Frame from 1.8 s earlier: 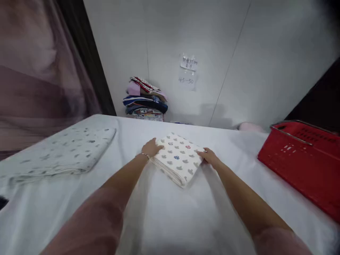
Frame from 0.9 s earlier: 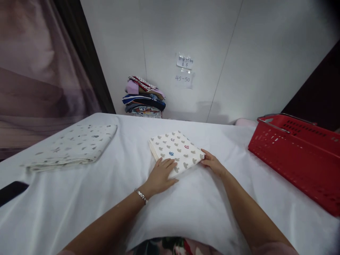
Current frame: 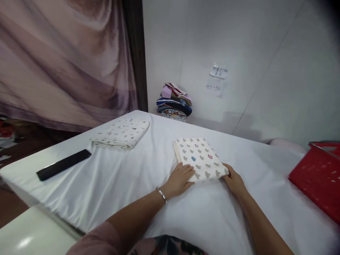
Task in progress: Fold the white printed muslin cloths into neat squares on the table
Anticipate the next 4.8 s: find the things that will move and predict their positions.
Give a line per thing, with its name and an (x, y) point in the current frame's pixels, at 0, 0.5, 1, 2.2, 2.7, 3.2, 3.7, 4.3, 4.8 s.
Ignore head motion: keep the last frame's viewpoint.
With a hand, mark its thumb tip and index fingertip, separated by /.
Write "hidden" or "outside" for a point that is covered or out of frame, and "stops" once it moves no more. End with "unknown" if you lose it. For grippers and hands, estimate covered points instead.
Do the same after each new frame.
left hand: (194, 184)/(197, 173) (179, 162)/(179, 163) (180, 163)/(180, 164) (182, 158)/(181, 165) (181, 159)/(181, 165) (181, 161)/(180, 165) (175, 145)/(175, 146) (180, 142)/(175, 144) (178, 144)/(174, 146)
right hand: (223, 174)/(221, 164) (194, 159)/(191, 160) (183, 163)/(184, 164) (185, 162)/(182, 163) (189, 159)/(186, 158) (186, 162)/(182, 159) stops

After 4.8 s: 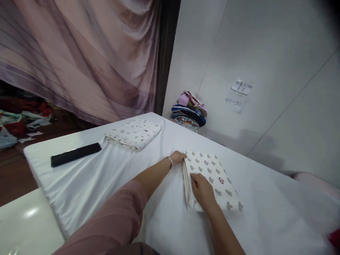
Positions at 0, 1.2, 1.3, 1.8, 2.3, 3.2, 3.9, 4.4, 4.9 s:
folded white muslin cloth with mushroom print: (210, 180) (210, 180) (210, 179) (210, 180) (208, 182) (216, 186) (214, 188) (218, 193) (218, 195)
left hand: (188, 157)/(183, 158) (192, 152)/(192, 149) (196, 160)/(198, 154) (192, 159)/(193, 154) (192, 160)/(193, 156) (204, 180)/(203, 168) (204, 180)/(203, 168) (210, 196)/(204, 178) (205, 226)/(209, 200)
right hand: (195, 180)/(189, 176) (189, 181)/(185, 174) (189, 181)/(185, 174) (190, 182)/(186, 178) (229, 188)/(232, 183) (206, 199)/(208, 186) (228, 189)/(232, 182) (242, 212)/(242, 197) (211, 181)/(213, 171)

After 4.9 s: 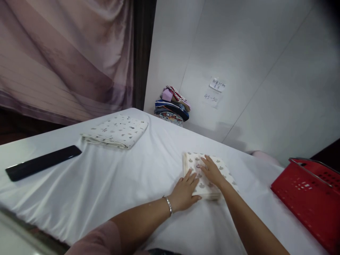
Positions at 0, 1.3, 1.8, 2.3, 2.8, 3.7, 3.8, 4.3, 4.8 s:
left hand: (201, 199)/(201, 180) (183, 155)/(185, 150) (184, 155)/(187, 152) (184, 154)/(187, 153) (182, 153)/(185, 152) (182, 153)/(186, 152) (182, 153)/(186, 152) (181, 154)/(185, 151) (188, 153)/(189, 153)
right hand: (201, 165)/(201, 158) (190, 158)/(188, 153) (191, 158)/(189, 155) (190, 160)/(188, 154) (189, 160)/(187, 154) (186, 161)/(185, 155) (182, 165)/(182, 156) unknown

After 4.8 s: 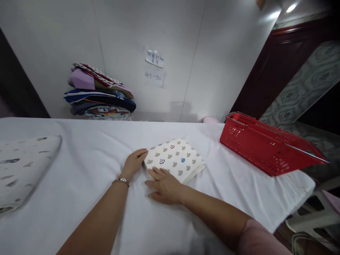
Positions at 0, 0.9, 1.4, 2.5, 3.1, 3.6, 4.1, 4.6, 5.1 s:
folded white muslin cloth with mushroom print: (173, 164) (172, 165) (173, 166) (171, 168) (173, 166) (172, 167) (177, 168) (177, 173) (172, 173)
left hand: (146, 153)/(148, 152) (146, 153)/(148, 151) (169, 163)/(169, 155) (177, 174)/(174, 161) (178, 174)/(174, 161) unknown
right hand: (148, 198)/(144, 185) (204, 166)/(202, 158) (204, 164)/(200, 158) (173, 150)/(173, 142) (163, 152)/(162, 144) (187, 153)/(189, 145) (192, 162)/(194, 155) (193, 164)/(195, 161) unknown

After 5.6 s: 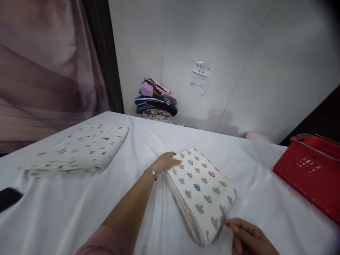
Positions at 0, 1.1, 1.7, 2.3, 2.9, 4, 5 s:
folded white muslin cloth with mushroom print: (200, 190) (196, 175) (197, 177) (198, 179) stops
left hand: (180, 161)/(177, 155) (165, 153)/(162, 151) (174, 186)/(172, 186) (174, 188)/(173, 190) (179, 181)/(176, 187) (177, 177)/(173, 181) (182, 192)/(177, 200)
right hand: (230, 224)/(224, 228) (211, 170)/(212, 165) (187, 216)/(180, 195) (189, 218)/(179, 200) (189, 212)/(181, 200) stops

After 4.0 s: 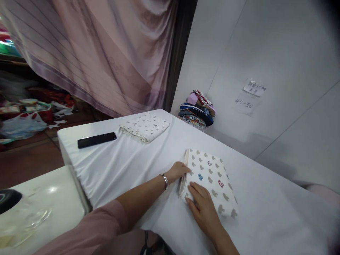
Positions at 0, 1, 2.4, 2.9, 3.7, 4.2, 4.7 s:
left hand: (191, 171)/(187, 172) (191, 181)/(185, 185) (190, 167)/(187, 171) (191, 159)/(189, 163) (191, 155)/(189, 157) (190, 153)/(188, 155) (191, 159)/(185, 159)

